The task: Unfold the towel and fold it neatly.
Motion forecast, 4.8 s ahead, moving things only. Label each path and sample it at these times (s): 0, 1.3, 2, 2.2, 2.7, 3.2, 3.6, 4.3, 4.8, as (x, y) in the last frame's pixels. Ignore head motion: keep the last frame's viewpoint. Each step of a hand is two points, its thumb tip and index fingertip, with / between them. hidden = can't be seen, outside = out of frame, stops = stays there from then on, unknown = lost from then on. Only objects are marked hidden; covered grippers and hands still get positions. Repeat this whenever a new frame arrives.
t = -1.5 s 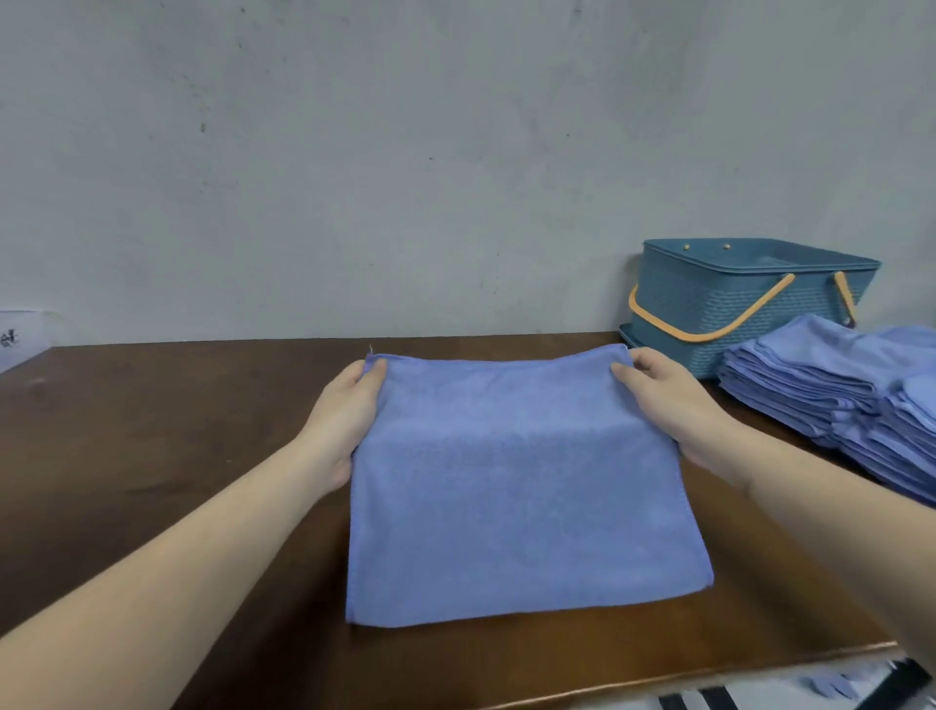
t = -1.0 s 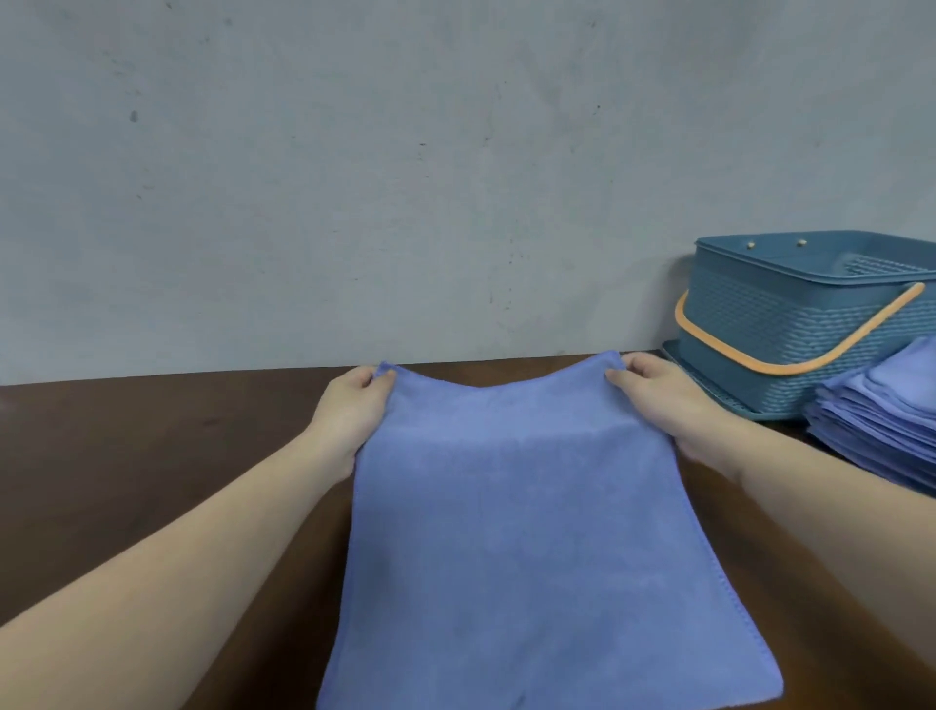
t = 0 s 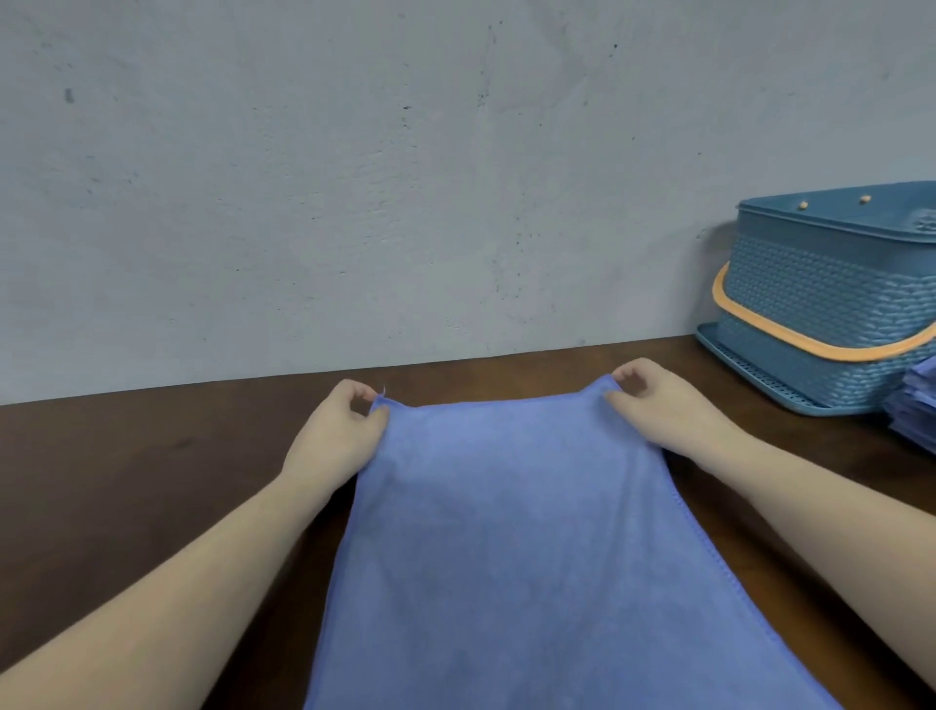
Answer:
blue towel: (526, 564) (543, 688) outside outside outside outside outside outside outside
left hand: (385, 403)/(381, 405) outside outside outside outside outside outside outside/(336, 644) (381, 668)/(398, 540)
right hand: (608, 390)/(610, 388) outside outside outside outside outside outside outside (819, 642)/(758, 597)

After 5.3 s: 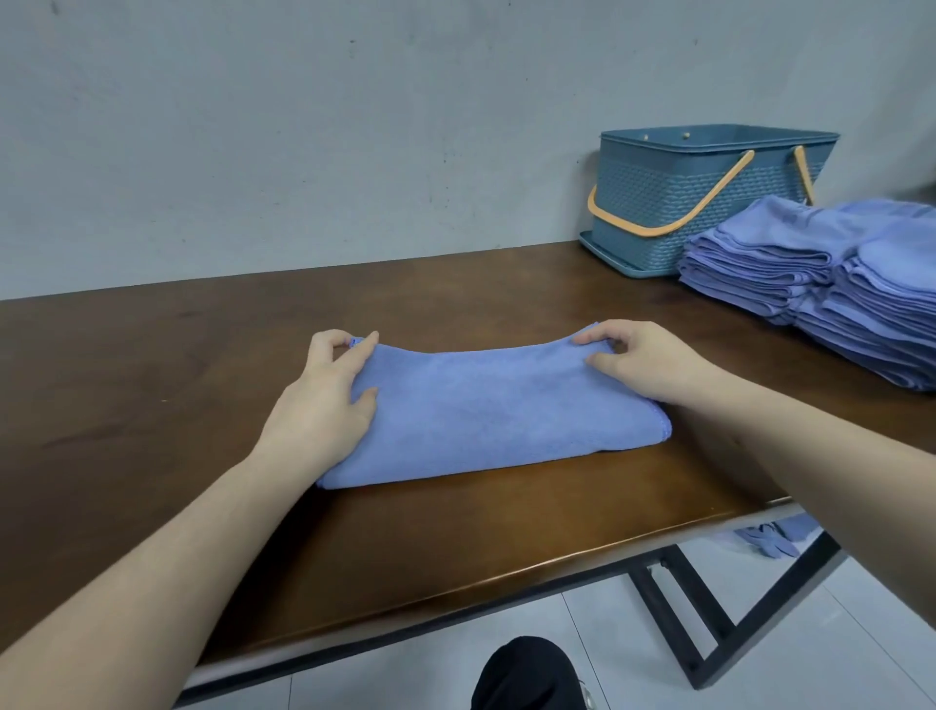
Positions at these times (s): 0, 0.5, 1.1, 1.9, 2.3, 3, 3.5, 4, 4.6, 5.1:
blue towel: (490, 410) (487, 411) (477, 411) (468, 435) (410, 423) (397, 419) (411, 417) (460, 419) (676, 348) (930, 236)
left hand: (370, 385)/(369, 328) (414, 414)/(417, 408) (417, 427)/(423, 429) (454, 293)/(454, 276) (400, 363)/(425, 309) (337, 418)/(375, 386) (371, 400)/(358, 358) (413, 394)/(427, 369) (604, 325)/(570, 293) (806, 228)/(816, 182)
right hand: (596, 355)/(572, 344) (617, 453)/(602, 411) (661, 398)/(619, 388) (498, 367)/(468, 363) (444, 417)/(417, 353) (481, 447)/(448, 440) (467, 387)/(464, 355) (487, 393)/(466, 347) (721, 347)/(676, 268) outside/(929, 196)

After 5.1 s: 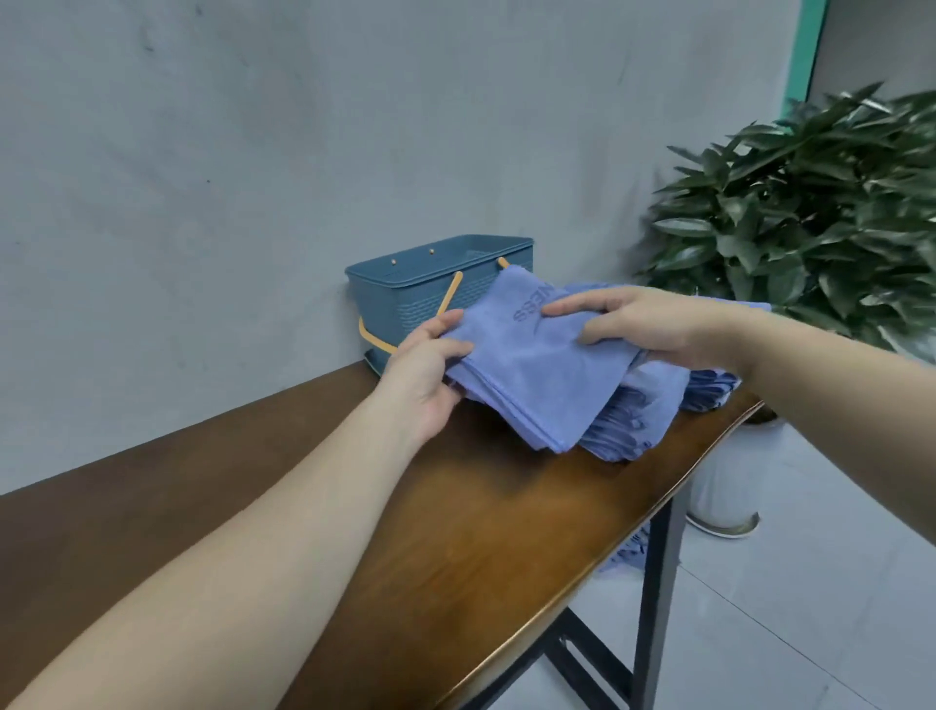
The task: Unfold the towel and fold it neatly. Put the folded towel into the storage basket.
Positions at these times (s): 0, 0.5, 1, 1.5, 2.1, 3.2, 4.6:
blue towel: (541, 359) (604, 329) (611, 349) stops
teal basket with orange handles: (431, 293) (431, 293) (431, 293) (431, 293) (431, 293) (454, 294) (284, 328)
left hand: (474, 357)/(465, 320) (548, 342)/(558, 334) (503, 378)/(506, 367) (412, 373)/(418, 366) (385, 311)/(381, 308) (379, 268)/(366, 279) (78, 399)/(88, 367)
right hand: (583, 341)/(543, 318) (655, 325)/(631, 315) (585, 345)/(561, 337) (492, 356)/(474, 353) (459, 315)/(447, 316) (500, 230)/(494, 221) (330, 268)/(308, 268)

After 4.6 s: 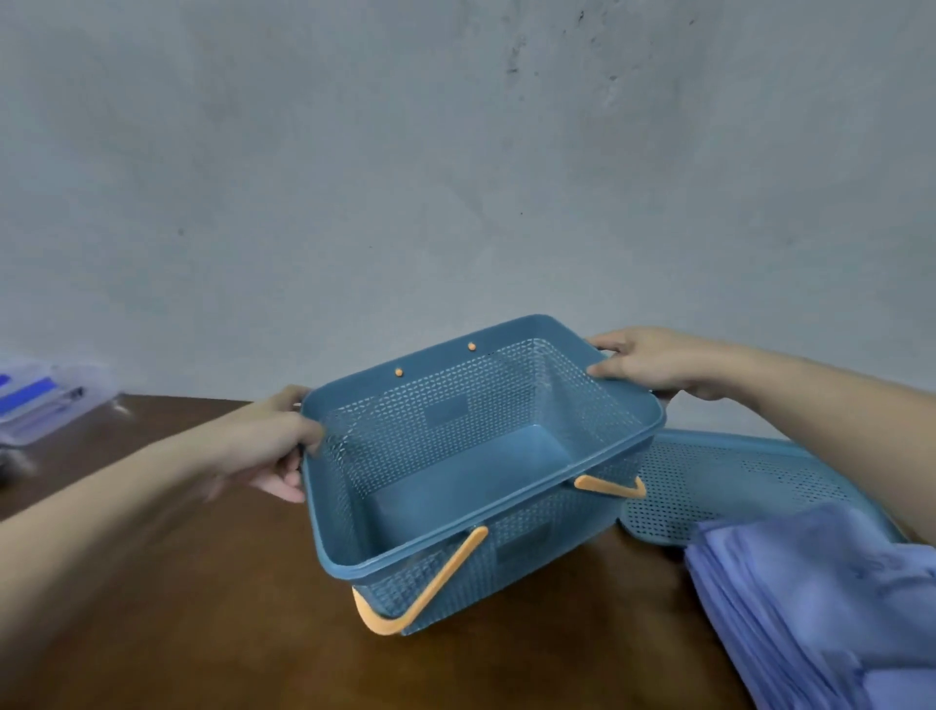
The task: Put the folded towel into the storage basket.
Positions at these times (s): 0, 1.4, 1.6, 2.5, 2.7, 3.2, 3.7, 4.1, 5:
teal basket with orange handles: (483, 468) (366, 551) stops
blue towel: (812, 593) (812, 593) (812, 593) (847, 600) (855, 602) (839, 561) (851, 468) (746, 441) (314, 430)
left hand: (308, 454)/(335, 413) (431, 414)/(453, 404) (571, 450)/(593, 443) (822, 561)/(872, 541) (837, 557)/(856, 547) (839, 514)/(865, 468) (808, 394)/(823, 365) (724, 406)/(699, 358) (270, 412)/(286, 356)
right hand: (589, 369)/(566, 357) (571, 478)/(577, 428) (749, 516)/(731, 479) (928, 610)/outside outside (912, 587)/(888, 504) (912, 488)/(873, 451) (808, 401)/(776, 385) (325, 397)/(365, 327)

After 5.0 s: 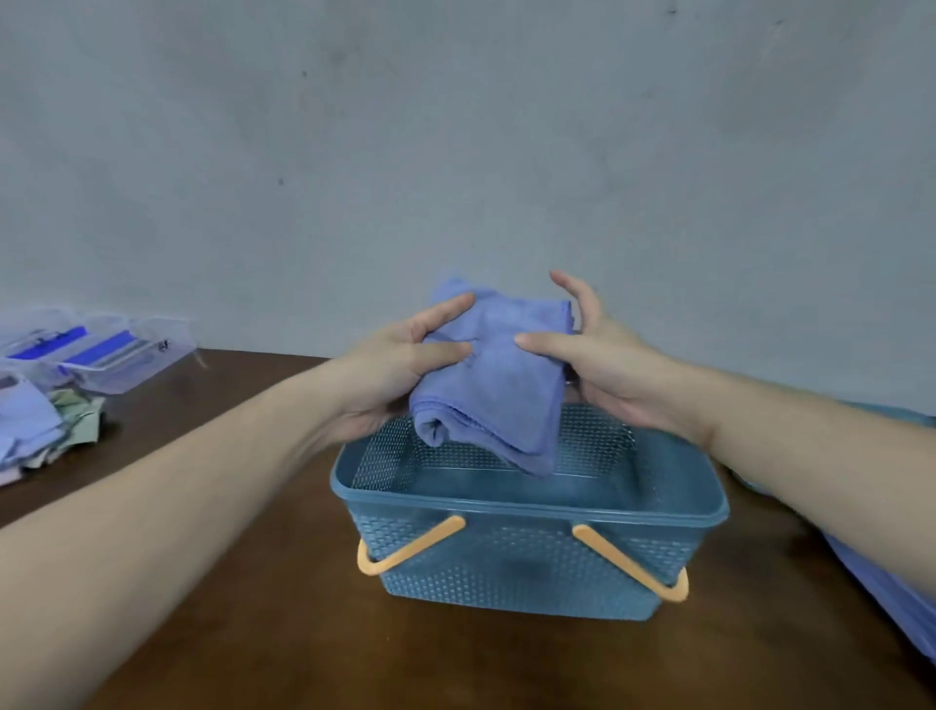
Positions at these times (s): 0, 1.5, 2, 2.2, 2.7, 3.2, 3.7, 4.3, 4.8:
blue towel: (494, 373) (470, 565) (462, 561) (461, 541) (457, 492) stops
blue towel: (892, 586) (892, 586) (892, 586) (892, 586) (892, 586) (892, 586) (915, 538) (906, 548) (932, 460)
right hand: (515, 340)/(541, 274) (503, 503)/(469, 476) (496, 499)/(489, 488) unknown

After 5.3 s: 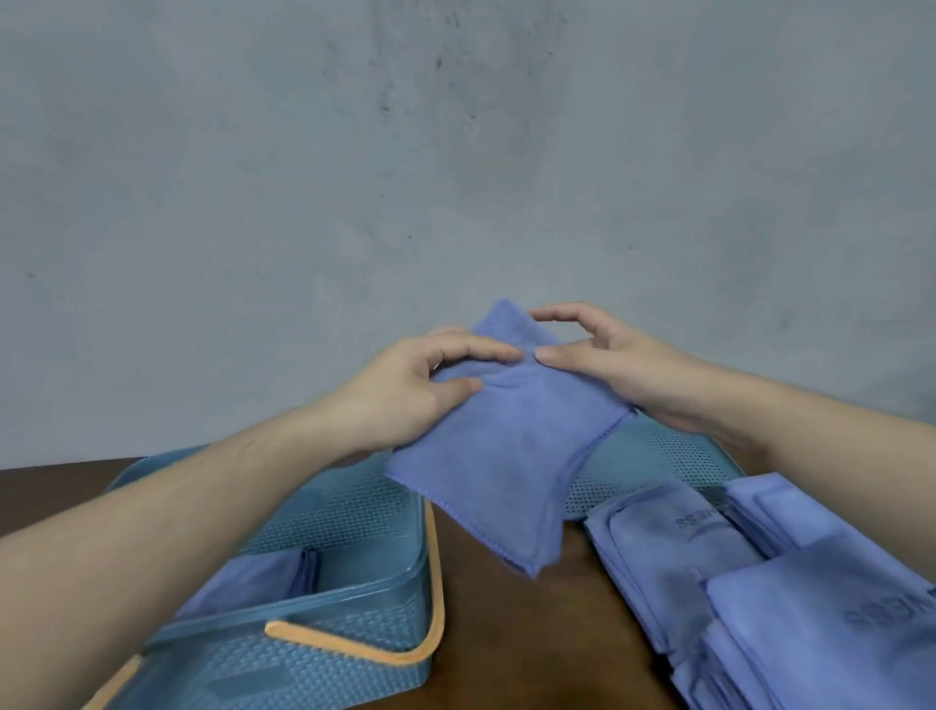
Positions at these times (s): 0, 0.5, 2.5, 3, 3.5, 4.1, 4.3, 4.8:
blue towel: (505, 432) (331, 412) hidden (342, 574) (342, 574) hidden hidden hidden
left hand: (481, 382)/(520, 354) (271, 382)/(275, 327) unknown
right hand: (537, 355)/(526, 314) (349, 382)/(382, 314) unknown

